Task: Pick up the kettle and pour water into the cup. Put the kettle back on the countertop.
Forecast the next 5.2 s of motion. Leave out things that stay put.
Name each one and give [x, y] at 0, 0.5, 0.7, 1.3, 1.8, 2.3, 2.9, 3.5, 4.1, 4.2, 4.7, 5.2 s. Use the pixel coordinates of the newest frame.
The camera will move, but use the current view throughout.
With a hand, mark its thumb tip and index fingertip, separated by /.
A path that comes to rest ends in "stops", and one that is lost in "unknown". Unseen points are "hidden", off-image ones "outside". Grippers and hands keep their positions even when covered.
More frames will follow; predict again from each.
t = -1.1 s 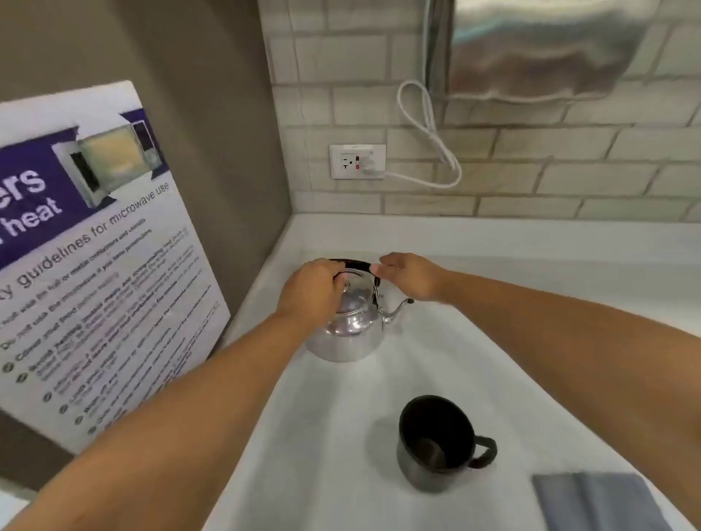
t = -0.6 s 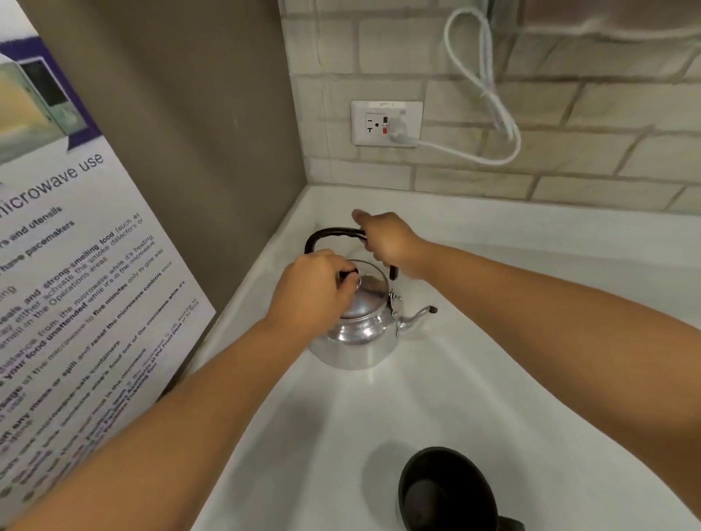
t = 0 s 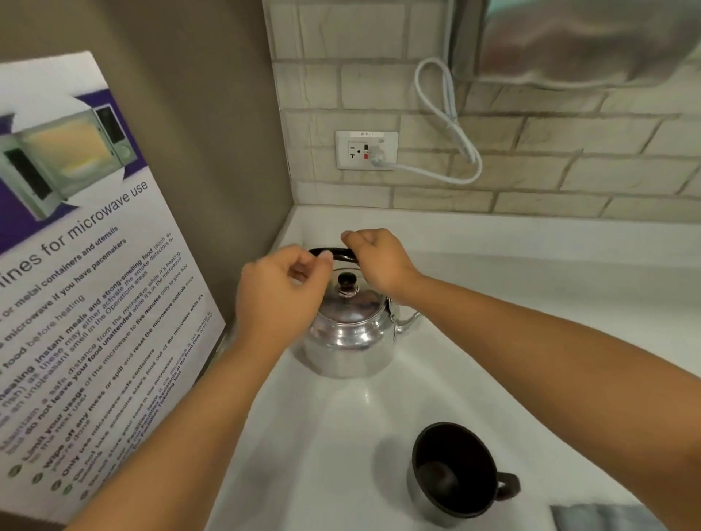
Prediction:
silver kettle with black handle: [348, 326] [315, 379] [306, 420] [309, 489] [329, 486] [330, 462] [317, 450] [325, 451] [330, 435] [335, 404] [336, 326] [338, 320]
left hand: [324, 251]/[321, 270] [283, 230]/[269, 269] [278, 274]/[254, 311] [294, 320]/[252, 373] [369, 306]/[339, 371] [400, 294]/[359, 341] [431, 282]/[382, 325] [393, 296]/[358, 348] [288, 288]/[267, 325] [279, 271]/[265, 315] [303, 248]/[295, 267] [300, 228]/[303, 272]
right hand: [344, 231]/[368, 254] [336, 213]/[343, 265] [420, 273]/[394, 305] [492, 431]/[511, 483] [491, 424]/[516, 476] [491, 422]/[514, 474] [491, 422]/[521, 478] [490, 423]/[521, 480] [491, 400]/[517, 445] [486, 349]/[500, 396] [370, 239]/[379, 269] [369, 237]/[375, 263]

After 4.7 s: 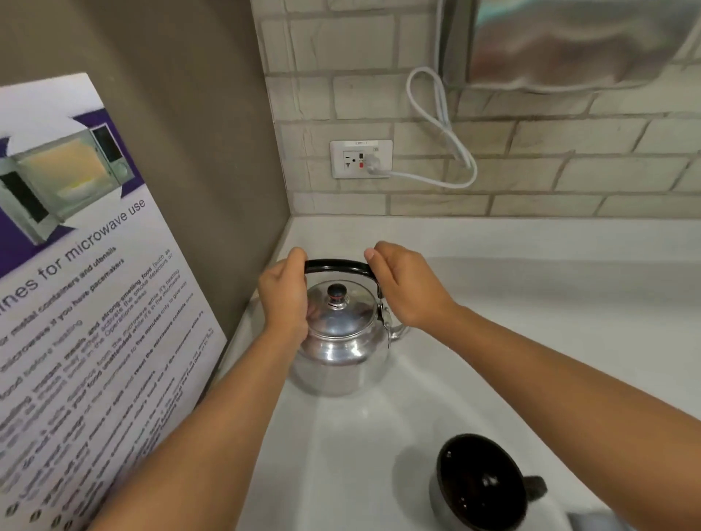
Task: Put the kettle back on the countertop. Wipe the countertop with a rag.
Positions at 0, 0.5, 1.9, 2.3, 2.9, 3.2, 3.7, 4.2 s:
gray rag: [597, 521] hidden outside [588, 408] [541, 397] [574, 499] [459, 373] [464, 376]
left hand: [303, 259]/[296, 279] [299, 239]/[304, 283] [394, 478]/[374, 443] [402, 503]/[375, 443] [403, 502]/[376, 443] [400, 502]/[374, 445] [382, 456]/[374, 423] [490, 401]/[498, 371]
right hand: [371, 248]/[381, 277] [370, 245]/[376, 271] [613, 528]/[595, 490] [567, 410]/[572, 374] [531, 419]/[517, 377] outside/[549, 472] [442, 401]/[438, 357] [542, 435]/[547, 390]

